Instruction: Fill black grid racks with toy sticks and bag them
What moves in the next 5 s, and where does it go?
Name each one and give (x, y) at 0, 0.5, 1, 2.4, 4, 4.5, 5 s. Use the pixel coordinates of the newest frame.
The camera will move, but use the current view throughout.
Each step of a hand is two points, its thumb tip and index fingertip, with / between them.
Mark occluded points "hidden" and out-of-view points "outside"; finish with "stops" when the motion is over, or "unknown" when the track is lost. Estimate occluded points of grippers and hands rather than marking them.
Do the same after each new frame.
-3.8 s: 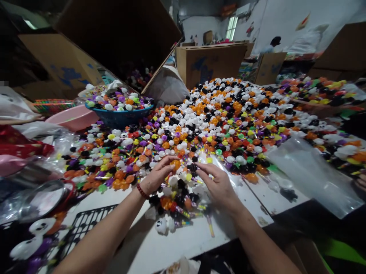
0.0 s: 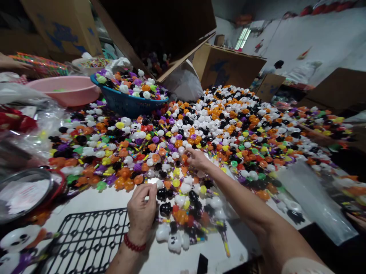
orange pumpkin toy stick: (184, 159) (168, 184) (161, 193) (222, 189) (226, 219) (221, 225) (215, 232)
left hand: (156, 186)/(157, 191) (161, 193)/(159, 176) (150, 184)/(159, 181) (204, 154)/(203, 152) unknown
right hand: (188, 161)/(183, 155) (169, 192)/(167, 180) (174, 197)/(170, 194) (228, 193)/(221, 184) (233, 224)/(224, 214) unknown

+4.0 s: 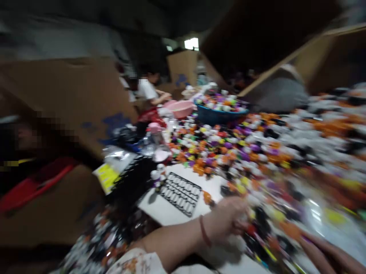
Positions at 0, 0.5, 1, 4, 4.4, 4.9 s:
orange pumpkin toy stick: (295, 232) (284, 233) (274, 234) (151, 256) (150, 251) (156, 246)

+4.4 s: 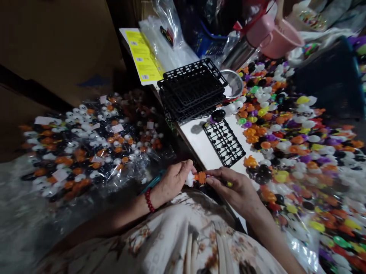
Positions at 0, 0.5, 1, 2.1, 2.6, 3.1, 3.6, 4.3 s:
orange pumpkin toy stick: (204, 178) (211, 178) (208, 181) (210, 184) (209, 184) (217, 176) (226, 186) (244, 203)
white ghost topper: (190, 179) (193, 181) (194, 180) (198, 182) (200, 183) (205, 175) (212, 184) (229, 197)
left hand: (191, 161)/(194, 175) (196, 162)/(195, 178) (197, 161)/(196, 176) (203, 161)/(199, 175) (208, 161)/(205, 176) (211, 160)/(207, 171) (220, 169)/(212, 179) (241, 181)/(228, 191)
right hand: (209, 179)/(203, 176) (216, 181)/(211, 177) (212, 184)/(206, 179) (209, 185)/(206, 185) (208, 184)/(205, 187) (222, 178)/(210, 168) (226, 190)/(219, 179) (249, 203)/(236, 199)

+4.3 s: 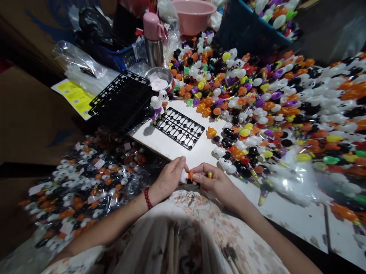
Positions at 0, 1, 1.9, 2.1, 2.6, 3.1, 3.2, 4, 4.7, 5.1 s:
orange pumpkin toy stick: (194, 176) (204, 159) (214, 167) (217, 168) (215, 161) (214, 162) (213, 163) (211, 170) (209, 181) (207, 178)
white ghost topper: (184, 177) (189, 158) (193, 166) (195, 167) (190, 160) (201, 164) (199, 164) (200, 169) (202, 177) (201, 174)
left hand: (186, 158)/(188, 172) (200, 161)/(197, 158) (205, 166)/(205, 163) (207, 166)/(209, 165) (202, 158)/(197, 162) (207, 154)/(202, 161) (203, 149)/(202, 160) (203, 151)/(202, 166) (209, 158)/(204, 174) (206, 153)/(202, 170)
right hand: (192, 175)/(191, 175) (205, 165)/(201, 153) (222, 168)/(215, 178) (224, 167)/(218, 182) (216, 170)/(219, 151) (211, 166)/(206, 156) (213, 167)/(206, 159) (211, 173)/(206, 168) (209, 181)/(205, 183) (206, 180)/(207, 176)

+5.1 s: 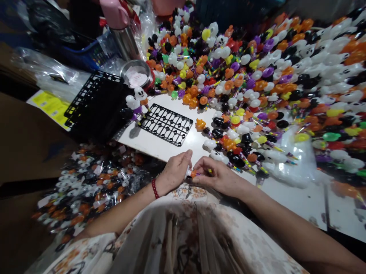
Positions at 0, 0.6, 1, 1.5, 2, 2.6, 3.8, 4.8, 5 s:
orange pumpkin toy stick: (195, 176) (194, 175) (193, 180) (193, 184) (196, 170) (200, 160) (201, 168) (201, 169) (201, 172)
white ghost topper: (189, 173) (188, 172) (187, 176) (189, 184) (185, 173) (181, 161) (184, 166) (190, 168) (191, 172)
left hand: (191, 151)/(191, 168) (190, 146)/(190, 166) (193, 149)/(192, 171) (199, 157)/(195, 179) (195, 156)/(190, 168) (193, 161)/(193, 157) (196, 163)/(194, 169) (190, 150)/(194, 164) (194, 153)/(196, 167)
right hand: (193, 179)/(195, 173) (194, 179)/(194, 176) (193, 182)/(196, 184) (190, 185)/(196, 182) (190, 175)/(194, 167) (202, 164)/(197, 162) (200, 169)/(197, 165) (200, 170)/(201, 170) (198, 173)/(200, 172)

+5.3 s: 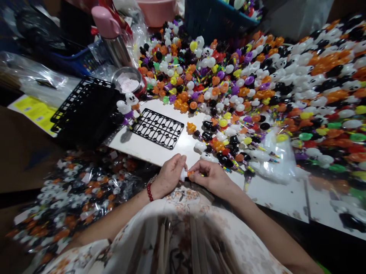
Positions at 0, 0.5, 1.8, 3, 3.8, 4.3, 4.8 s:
orange pumpkin toy stick: (192, 174) (189, 178) (188, 179) (218, 159) (231, 161) (235, 161) (232, 144)
white ghost topper: (184, 174) hidden (179, 177) (181, 119) hidden hidden (194, 111)
left hand: (185, 157)/(186, 168) (189, 161)/(184, 172) (182, 186)/(184, 176) (185, 124)/(182, 117) unknown
right hand: (189, 177)/(190, 176) (191, 179)/(190, 180) (190, 180)/(186, 181) (219, 155)/(216, 158) (233, 158)/(228, 160) (239, 158)/(232, 158) (236, 149)/(230, 142)

